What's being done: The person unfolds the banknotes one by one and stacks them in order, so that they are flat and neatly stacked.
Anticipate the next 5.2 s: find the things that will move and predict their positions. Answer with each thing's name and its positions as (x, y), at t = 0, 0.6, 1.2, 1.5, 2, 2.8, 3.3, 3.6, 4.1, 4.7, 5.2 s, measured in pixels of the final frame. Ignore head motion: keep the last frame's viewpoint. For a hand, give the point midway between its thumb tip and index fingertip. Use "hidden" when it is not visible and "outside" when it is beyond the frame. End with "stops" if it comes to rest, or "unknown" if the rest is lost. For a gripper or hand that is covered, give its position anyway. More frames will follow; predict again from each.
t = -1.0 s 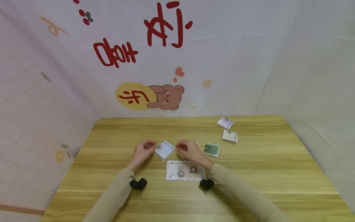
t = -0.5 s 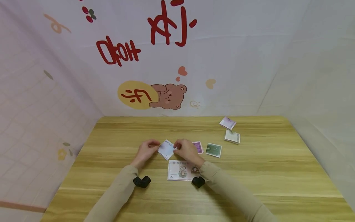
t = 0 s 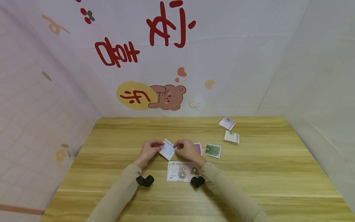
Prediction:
light blue 10 banknote: (168, 149) (172, 144) (183, 148) (186, 149) (187, 153) (189, 153) (189, 154) (188, 156) (187, 157) (188, 163) (187, 171)
left hand: (162, 147) (166, 144) (177, 150) (180, 153) (187, 151) (184, 150) (179, 151) (175, 153) (173, 156) (172, 161) (172, 169)
right hand: (175, 150) (183, 149) (191, 149) (193, 149) (191, 152) (194, 152) (200, 154) (202, 154) (203, 157) (204, 163) (203, 170)

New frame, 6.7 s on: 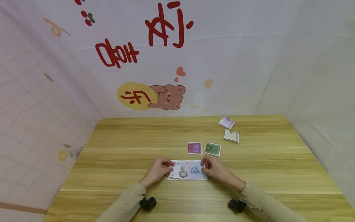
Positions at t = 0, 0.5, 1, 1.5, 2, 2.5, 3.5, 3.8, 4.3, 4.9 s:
light purple 5 banknote: (227, 122) (227, 122) (227, 122) (227, 122) (227, 122) (226, 122) (216, 125) (214, 127) (210, 129) (210, 130)
left hand: (174, 169) (174, 169) (177, 165) (181, 160) (186, 155) (190, 155) (204, 142) (210, 135) (211, 131) (209, 133)
right hand: (203, 169) (203, 169) (206, 168) (222, 155) (231, 136) (232, 127) (221, 129) (219, 130) (216, 132) (220, 129)

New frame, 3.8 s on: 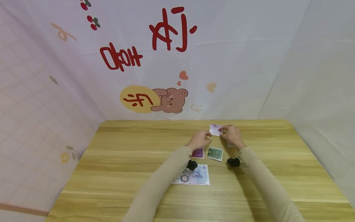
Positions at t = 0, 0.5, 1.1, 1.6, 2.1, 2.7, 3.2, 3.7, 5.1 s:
light purple 5 banknote: (216, 130) (212, 133) (212, 133) (210, 134) (208, 131) (207, 131) (204, 138) (203, 149) (189, 172)
left hand: (212, 139) (213, 135) (211, 136) (208, 133) (203, 127) (196, 130) (191, 139) (190, 148) (175, 172)
right hand: (222, 133) (218, 135) (223, 132) (219, 136) (217, 138) (219, 133) (219, 137) (218, 147) (203, 172)

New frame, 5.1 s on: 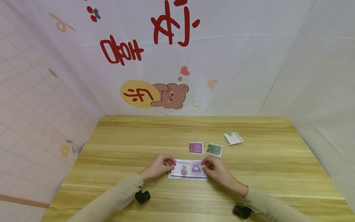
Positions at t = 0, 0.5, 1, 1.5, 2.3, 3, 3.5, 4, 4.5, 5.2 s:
pale green 1 banknote: (234, 138) (234, 138) (234, 138) (234, 138) (234, 138) (230, 137) (228, 138) stops
left hand: (175, 168) (175, 169) (175, 168) (179, 166) (189, 161) (203, 154) (213, 153) (221, 145) (221, 138) (225, 139)
right hand: (203, 168) (202, 168) (201, 169) (208, 163) (226, 152) (240, 142) (237, 143) stops

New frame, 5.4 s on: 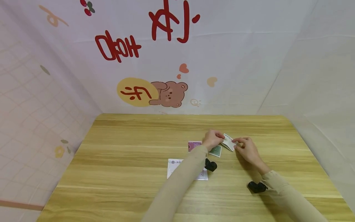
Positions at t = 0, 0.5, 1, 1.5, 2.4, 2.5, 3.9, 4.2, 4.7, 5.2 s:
pale green 1 banknote: (229, 142) (227, 138) (225, 139) (219, 143) (208, 145) (207, 146) (189, 164) (188, 167) stops
left hand: (224, 140) (221, 138) (220, 141) (221, 143) (200, 142) (196, 144) (175, 163) (174, 167) stops
right hand: (235, 144) (235, 145) (234, 143) (224, 145) (220, 150) (220, 150) (205, 167) (203, 169) stops

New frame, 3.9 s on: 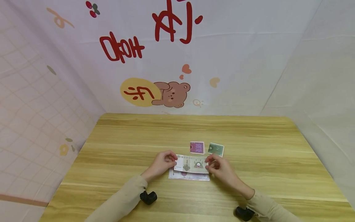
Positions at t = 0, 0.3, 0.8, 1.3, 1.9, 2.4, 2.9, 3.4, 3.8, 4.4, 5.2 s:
magenta banknote: (197, 147) (197, 147) (197, 147) (197, 147) (197, 147) (198, 149) (199, 148) (199, 148) (199, 150) (201, 151) (198, 156)
left hand: (177, 162) (176, 167) (177, 168) (178, 167) (186, 156) (194, 149) (194, 147) (194, 147) (194, 147) (198, 152) (190, 151)
right hand: (207, 167) (205, 169) (204, 170) (203, 170) (206, 156) (204, 151) (204, 151) (204, 151) (206, 150) (206, 150) (209, 154)

